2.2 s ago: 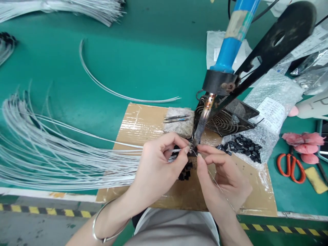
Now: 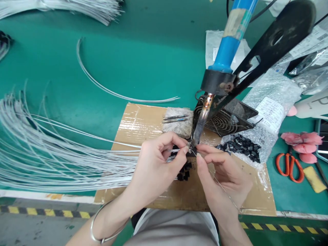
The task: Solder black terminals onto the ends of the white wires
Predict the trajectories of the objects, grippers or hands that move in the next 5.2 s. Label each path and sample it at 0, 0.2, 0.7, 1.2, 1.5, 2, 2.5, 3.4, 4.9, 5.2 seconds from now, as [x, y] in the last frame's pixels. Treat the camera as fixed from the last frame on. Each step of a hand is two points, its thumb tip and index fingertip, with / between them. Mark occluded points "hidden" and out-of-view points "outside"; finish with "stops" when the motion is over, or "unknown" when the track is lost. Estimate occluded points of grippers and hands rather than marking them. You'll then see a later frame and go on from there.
thin silver solder wire: [219, 183] [219, 183] [219, 182] [220, 183] [218, 183] [218, 184] [218, 185] [219, 185] [216, 184] [231, 179]
left hand: [185, 147]/[185, 152] [185, 148]/[186, 153] [187, 149]/[186, 154] [185, 148]/[186, 153] [186, 147]/[186, 152] [186, 149]/[186, 154] [185, 149]/[185, 154] [187, 150]/[187, 155] [186, 150]/[186, 154] [186, 154]/[185, 158]
right hand: [198, 156]/[200, 164] [198, 156]/[200, 164] [198, 156]/[200, 164] [199, 156]/[201, 164] [199, 155]/[200, 164] [198, 156]/[199, 164] [198, 156]/[199, 163] [198, 157]/[199, 164] [196, 160]/[197, 164] [222, 154]/[206, 150]

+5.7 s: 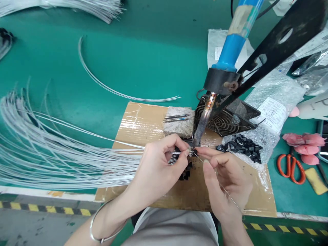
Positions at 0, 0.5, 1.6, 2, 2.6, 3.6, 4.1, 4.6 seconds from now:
pair of white wires: [99, 137] [99, 136] [97, 135] [96, 136] [96, 136] [95, 136] [98, 146] [100, 158]
small black terminal: [194, 152] [195, 150] [195, 150] [194, 150] [194, 151] [194, 152] [191, 161] [191, 168]
left hand: [185, 151]/[186, 155] [185, 149]/[186, 153] [186, 149]/[187, 156] [186, 149]/[187, 155] [186, 150]/[187, 157] [187, 151]/[187, 156] [181, 161]/[182, 166] [177, 169]/[178, 174]
right hand: [205, 160]/[208, 171] [202, 160]/[206, 171] [203, 159]/[206, 169] [203, 159]/[205, 169] [203, 158]/[204, 168] [202, 157]/[204, 167] [199, 156]/[192, 163] [192, 161]/[190, 172]

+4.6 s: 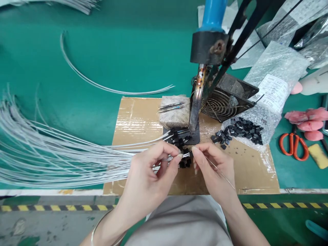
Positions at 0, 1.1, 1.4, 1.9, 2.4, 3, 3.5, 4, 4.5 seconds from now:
thin silver solder wire: [219, 171] [252, 151] [249, 151] [236, 163] [218, 179] [214, 172] [210, 178] [215, 178] [220, 175]
pair of white wires: [99, 86] [98, 85] [67, 86] [76, 138] [92, 143] [100, 148] [91, 146] [91, 140] [89, 136]
left hand: [177, 157]/[178, 161] [151, 85]/[152, 90] [115, 44]/[107, 51] [154, 156]/[145, 165] [159, 164]/[157, 180] [115, 125]/[89, 148] [132, 147]/[140, 140] [179, 161]/[182, 171] [182, 153]/[182, 163]
right hand: [191, 148]/[190, 159] [261, 139]/[237, 143] [257, 139]/[235, 143] [226, 151]/[213, 158] [177, 165]/[183, 172] [192, 164]/[193, 175] [187, 164]/[186, 173] [190, 160]/[187, 167] [192, 154]/[185, 155]

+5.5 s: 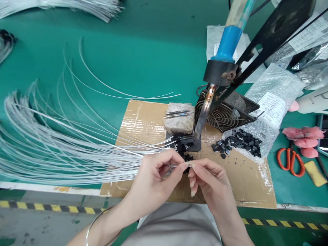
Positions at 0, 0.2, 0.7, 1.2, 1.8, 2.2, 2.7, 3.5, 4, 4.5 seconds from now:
thin silver solder wire: [221, 180] [222, 180] [222, 181] [223, 182] [226, 181] [226, 183] [233, 182] [242, 180] [226, 179] [225, 182]
left hand: [185, 162]/[185, 174] [185, 162]/[187, 174] [185, 162]/[188, 173] [185, 161]/[187, 170] [185, 163]/[188, 172] [184, 161]/[187, 171] [185, 161]/[187, 169] [183, 159]/[186, 166] [186, 162]/[188, 170] [187, 161]/[189, 169]
right hand: [194, 165]/[191, 167] [194, 164]/[190, 167] [197, 162]/[192, 164] [195, 164]/[192, 164] [195, 165]/[193, 170] [195, 163]/[192, 166] [200, 163]/[193, 163] [213, 159]/[215, 164] [196, 155]/[196, 161] [196, 158]/[195, 163]

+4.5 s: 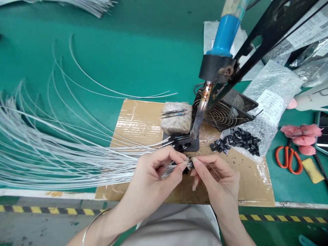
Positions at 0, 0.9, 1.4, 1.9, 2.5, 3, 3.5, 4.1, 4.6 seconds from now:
thin silver solder wire: [223, 183] [216, 175] stops
pair of white wires: [93, 144] [97, 130] [97, 129] [96, 129] [95, 128] [94, 129] [92, 130] stops
small black terminal: [191, 163] [189, 146] [193, 143] stops
left hand: [184, 162]/[186, 171] [184, 146]/[185, 153] [185, 141]/[186, 147] [185, 140]/[186, 148] [185, 141]/[185, 148] [185, 142]/[186, 149] stops
right hand: [193, 159]/[193, 164] [202, 156]/[202, 165] [200, 153]/[205, 164] stops

